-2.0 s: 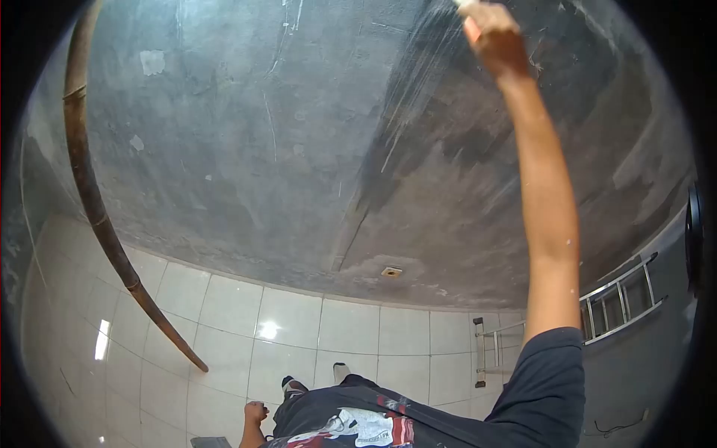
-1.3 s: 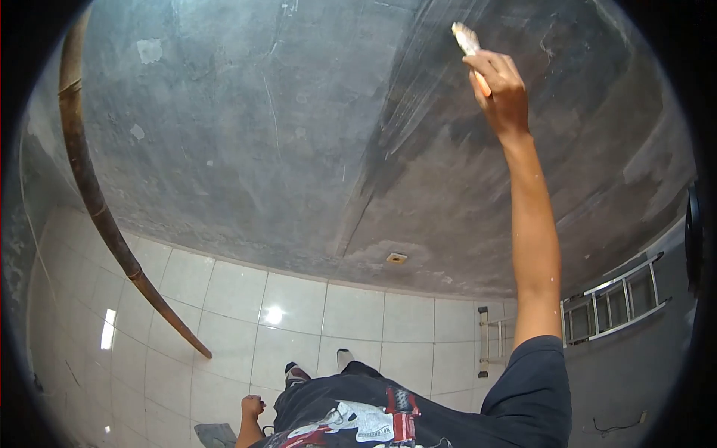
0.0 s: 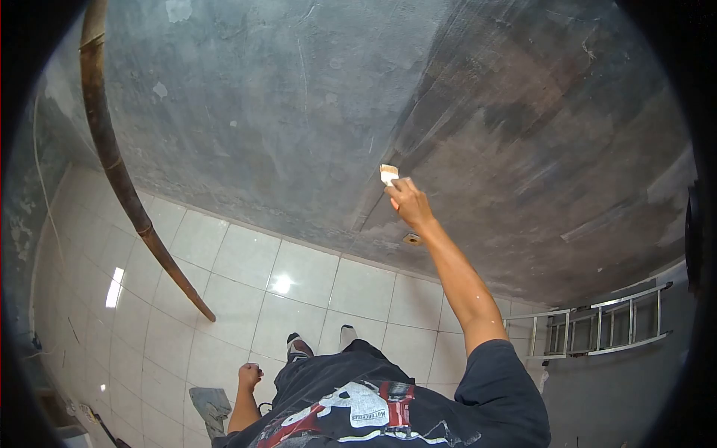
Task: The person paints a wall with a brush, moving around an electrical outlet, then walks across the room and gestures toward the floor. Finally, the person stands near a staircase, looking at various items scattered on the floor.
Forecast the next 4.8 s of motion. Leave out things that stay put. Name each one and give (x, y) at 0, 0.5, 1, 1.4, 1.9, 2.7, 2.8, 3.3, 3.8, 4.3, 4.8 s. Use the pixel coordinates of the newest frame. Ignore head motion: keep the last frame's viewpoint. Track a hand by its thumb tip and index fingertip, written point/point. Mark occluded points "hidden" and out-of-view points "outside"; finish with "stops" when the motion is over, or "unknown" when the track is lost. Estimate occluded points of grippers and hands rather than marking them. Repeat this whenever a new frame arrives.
paintbrush with orange-tipped handle: (391, 184) (443, 99) (403, 165) (464, 119) (390, 196) (384, 217) (396, 207) (415, 160) (371, 222) (384, 192) (382, 201)
left hand: (256, 364)/(258, 366) (261, 380)/(264, 382) (247, 372)/(250, 375) (259, 374)/(261, 376) (249, 372)/(251, 375) (228, 380)/(230, 384) (225, 375)/(226, 379) (259, 362)/(260, 363) (282, 323)/(274, 313) (278, 300)/(266, 291) (271, 297)/(261, 291)
right hand: (393, 197)/(390, 193) (442, 117)/(436, 108) (408, 178)/(403, 172) (460, 137)/(457, 126) (393, 210)/(390, 204) (385, 231)/(382, 223) (397, 222)/(393, 213) (413, 178)/(408, 169) (373, 233)/(369, 227) (387, 197)/(382, 196) (388, 207)/(383, 206)

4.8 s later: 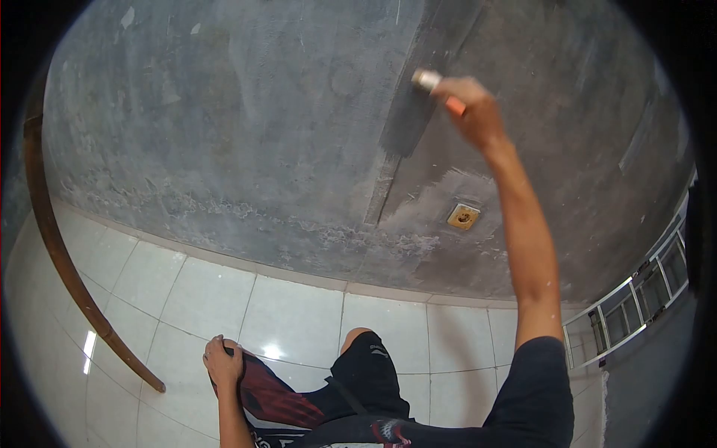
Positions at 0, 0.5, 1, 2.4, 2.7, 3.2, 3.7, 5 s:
paintbrush with orange-tipped handle: (435, 86) (394, 175) (472, 70) (393, 242) (430, 171) (376, 248) (400, 179) (382, 227)
right hand: (445, 101)/(439, 91) (398, 191)/(393, 185) (476, 86)/(470, 76) (395, 258)/(392, 252) (434, 184)/(429, 176) (379, 262)/(376, 257) (401, 199)/(396, 192) (386, 247)/(381, 237)

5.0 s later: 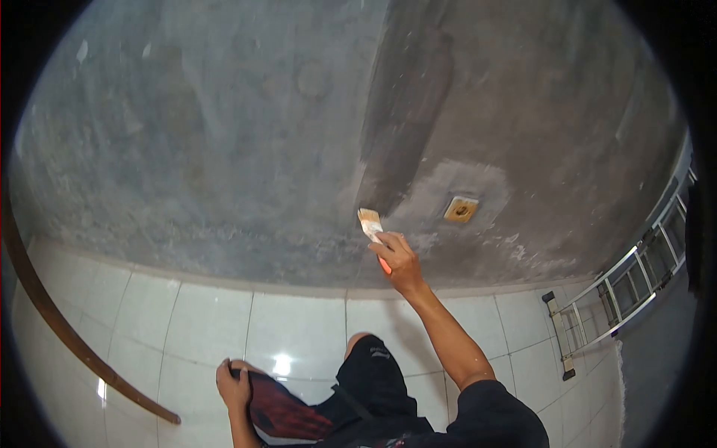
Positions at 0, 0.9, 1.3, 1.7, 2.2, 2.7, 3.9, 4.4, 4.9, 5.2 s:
paintbrush with orange-tipped handle: (374, 235) (457, 90) (439, 85) outside (431, 82) (403, 201) (502, 56) (457, 194) (473, 174) (495, 97)
right hand: (381, 256)/(374, 247) (467, 111)/(461, 101) (449, 109)/(441, 102) (460, 9)/(454, 1) (443, 102)/(434, 94) (413, 208)/(406, 202) (501, 53)/(501, 48) (455, 212)/(453, 203) (486, 183)/(484, 178) (506, 105)/(505, 100)

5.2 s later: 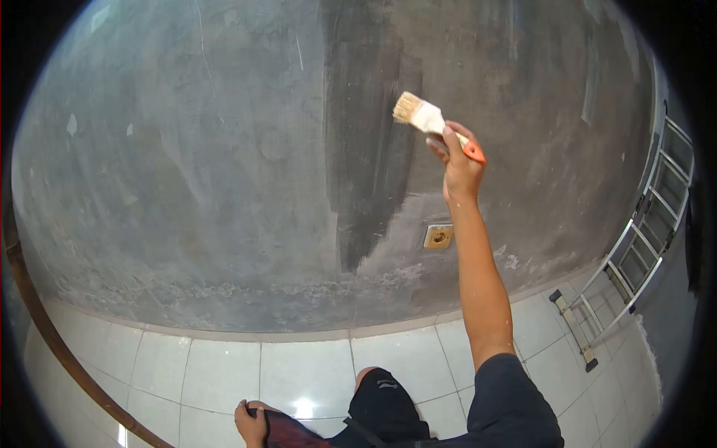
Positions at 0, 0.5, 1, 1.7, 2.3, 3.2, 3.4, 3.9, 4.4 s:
paintbrush with orange-tipped handle: (436, 124) (438, 55) (439, 17) (439, 15) (426, 139) (402, 127) (408, 48) (387, 240) (385, 265)
right hand: (446, 130)/(447, 124) (443, 57)/(451, 55) (441, 18)/(444, 19) (438, 10)/(442, 8) (427, 134)/(428, 134) (404, 128)/(407, 122) (407, 46)/(411, 42) (388, 251)/(388, 246) (385, 274)/(385, 270)

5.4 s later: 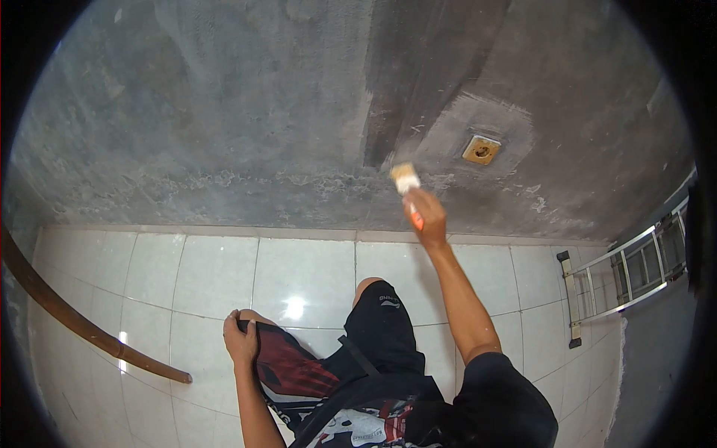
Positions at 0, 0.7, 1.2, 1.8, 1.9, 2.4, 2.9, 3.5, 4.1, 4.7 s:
paintbrush with orange-tipped handle: (410, 192) (414, 161) (408, 176) (409, 140) (389, 185) (422, 121) (373, 191) (362, 212) (370, 206) (414, 136)
right hand: (406, 202)/(409, 193) (417, 164)/(420, 159) (406, 186)/(408, 179) (405, 156)/(408, 147) (385, 195)/(387, 187) (414, 131)/(421, 119) (372, 197)/(375, 188) (357, 222)/(357, 212) (368, 211)/(368, 204) (412, 150)/(416, 142)

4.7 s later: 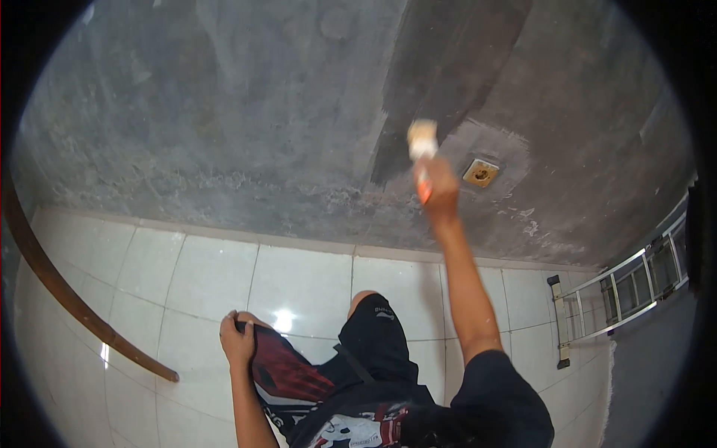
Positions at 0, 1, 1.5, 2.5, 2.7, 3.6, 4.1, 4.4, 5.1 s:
paintbrush with orange-tipped handle: (422, 156) (549, 50) (474, 149) (556, 44) (513, 83) (474, 152) (510, 103) (535, 66) (568, 7)
right hand: (420, 169)/(424, 161) (549, 67)/(546, 60) (480, 163)/(475, 158) (550, 62)/(549, 53) (510, 103)/(511, 94) (479, 165)/(477, 155) unknown

